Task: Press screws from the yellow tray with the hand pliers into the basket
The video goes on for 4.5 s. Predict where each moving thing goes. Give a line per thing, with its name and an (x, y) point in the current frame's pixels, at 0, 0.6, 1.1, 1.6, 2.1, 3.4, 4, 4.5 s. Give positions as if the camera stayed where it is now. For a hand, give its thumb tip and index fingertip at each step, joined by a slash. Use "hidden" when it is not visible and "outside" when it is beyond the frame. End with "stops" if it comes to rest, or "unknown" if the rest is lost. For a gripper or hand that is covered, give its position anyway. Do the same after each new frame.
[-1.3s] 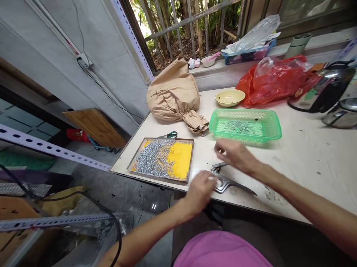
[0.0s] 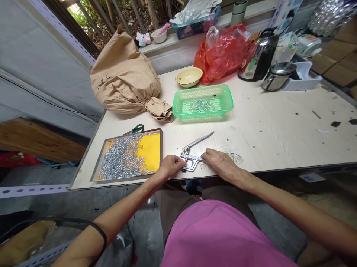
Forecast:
silver hand pliers: (193, 158) (193, 158) (195, 157) (201, 157) (198, 155) (191, 163) stops
left hand: (188, 163)/(182, 169) (190, 164)/(182, 169) (196, 166)/(195, 155) (201, 162)/(200, 156) (201, 163)/(202, 153) (149, 159)/(149, 160) (145, 161)/(147, 161) (184, 163)/(181, 167)
right hand: (207, 159)/(206, 162) (202, 163)/(198, 142) (203, 163)/(202, 150) (207, 161)/(206, 157) (206, 162)/(205, 151) (195, 108)/(192, 100) (204, 158)/(200, 157) (203, 166)/(203, 166)

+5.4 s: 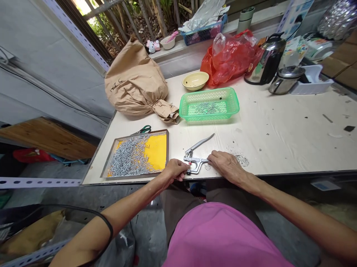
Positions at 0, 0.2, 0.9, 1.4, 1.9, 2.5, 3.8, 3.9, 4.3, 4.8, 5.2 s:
silver hand pliers: (196, 159) (196, 161) (196, 161) (196, 161) (202, 158) (206, 156) (195, 165) stops
left hand: (192, 166)/(187, 172) (192, 167)/(187, 173) (192, 168)/(187, 173) (192, 168)/(188, 173) (203, 166)/(203, 152) (206, 159)/(203, 157) (185, 181)/(188, 179) (153, 158)/(156, 158) (142, 150)/(145, 152) (141, 150)/(142, 151) (141, 146)/(142, 147)
right hand: (211, 161)/(212, 163) (210, 161)/(211, 163) (208, 166)/(201, 142) (207, 164)/(205, 147) (210, 165)/(207, 151) (209, 158)/(210, 156) (184, 174)/(186, 176) (183, 172)/(183, 175) (198, 107)/(195, 98) (205, 149)/(200, 148) (210, 158)/(206, 158)

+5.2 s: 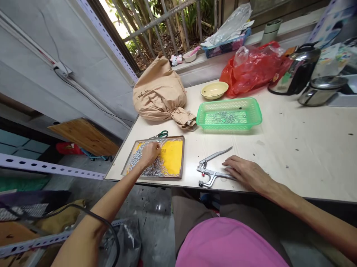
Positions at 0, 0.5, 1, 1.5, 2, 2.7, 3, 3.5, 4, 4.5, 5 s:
silver hand pliers: (211, 172) (211, 172) (212, 167) (212, 168) (215, 166) (223, 162) (221, 162) (210, 165) (208, 161) (208, 161) (214, 168)
left hand: (159, 149)/(159, 149) (206, 172)/(202, 177) (207, 174)/(203, 179) (211, 177)/(202, 181) (214, 175)/(211, 164) (223, 165)/(219, 164) (225, 172)/(226, 161) (242, 191)/(240, 174) (164, 156)/(165, 155) (158, 148)/(158, 152) (207, 171)/(202, 173)
right hand: (227, 168)/(223, 168) (229, 176)/(228, 178) (231, 170)/(230, 172) (223, 173)/(216, 151) (224, 170)/(222, 159) (226, 163)/(227, 164) (225, 162)/(223, 156) (215, 156)/(213, 157) (198, 169)/(197, 173) (215, 127)/(211, 128) (228, 172)/(228, 174)

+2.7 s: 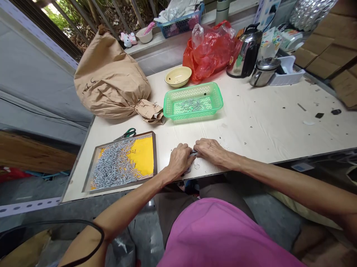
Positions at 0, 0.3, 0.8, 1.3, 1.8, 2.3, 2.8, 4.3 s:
silver hand pliers: (193, 154) (191, 155) (180, 161) (176, 159) (176, 159) (185, 162) (186, 162) (195, 156)
left hand: (195, 156)/(191, 156) (197, 163)/(196, 152) (213, 177)/(209, 161) (130, 162)/(133, 160) (124, 153)/(126, 157) (180, 166)/(176, 170) (181, 168)/(176, 172) (196, 162)/(194, 156)
right hand: (197, 153)/(198, 154) (196, 153)/(194, 147) (186, 149)/(185, 150) (170, 167)/(170, 171) (178, 121)/(175, 122) (199, 162)/(200, 163) (200, 162)/(200, 163) (199, 160)/(198, 155)

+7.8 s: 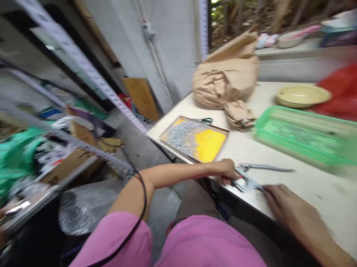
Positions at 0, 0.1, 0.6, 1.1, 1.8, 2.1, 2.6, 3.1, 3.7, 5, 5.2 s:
silver hand pliers: (249, 178) (250, 176) (261, 174) (267, 175) (274, 177) (270, 177) (252, 172) (246, 174) (251, 171) (261, 175) (265, 175)
left hand: (236, 184)/(234, 185) (237, 180)/(234, 182) (241, 178)/(233, 177) (252, 184)/(257, 172) (265, 182)/(260, 177) (263, 182)/(267, 173) (278, 212)/(286, 199) (267, 206)/(273, 199) (207, 131)/(206, 136) (245, 177)/(236, 176) (243, 177)/(235, 176)
right hand: (265, 197)/(261, 193) (267, 192)/(262, 188) (260, 185)/(266, 165) (263, 184)/(265, 169) (267, 183)/(270, 183) (269, 184)/(274, 175) (273, 163)/(271, 162) (237, 157)/(232, 159) (265, 172)/(259, 172) (274, 189)/(269, 190) (270, 188)/(271, 182)

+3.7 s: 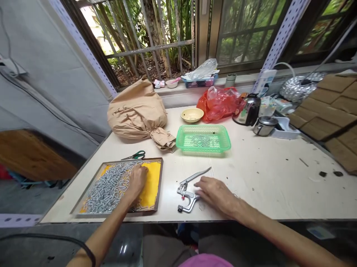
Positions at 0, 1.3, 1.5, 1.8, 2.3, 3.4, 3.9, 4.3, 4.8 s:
silver hand pliers: (190, 194) (196, 195) (198, 195) (197, 195) (199, 195) (211, 194) (194, 200) (183, 204) (183, 204)
left hand: (145, 172)/(146, 176) (190, 203)/(184, 207) (189, 203)/(184, 208) (189, 203)/(184, 209) (186, 198)/(183, 203) (204, 196)/(204, 187) (220, 219)/(220, 203) (187, 223)/(191, 217) (137, 173)/(137, 175)
right hand: (198, 190)/(196, 190) (210, 198)/(209, 201) (208, 200)/(207, 193) (206, 200)/(200, 174) (207, 196)/(202, 182) (208, 195)/(204, 184) (204, 174)/(203, 173) (181, 206)/(182, 208) (206, 142)/(205, 138)

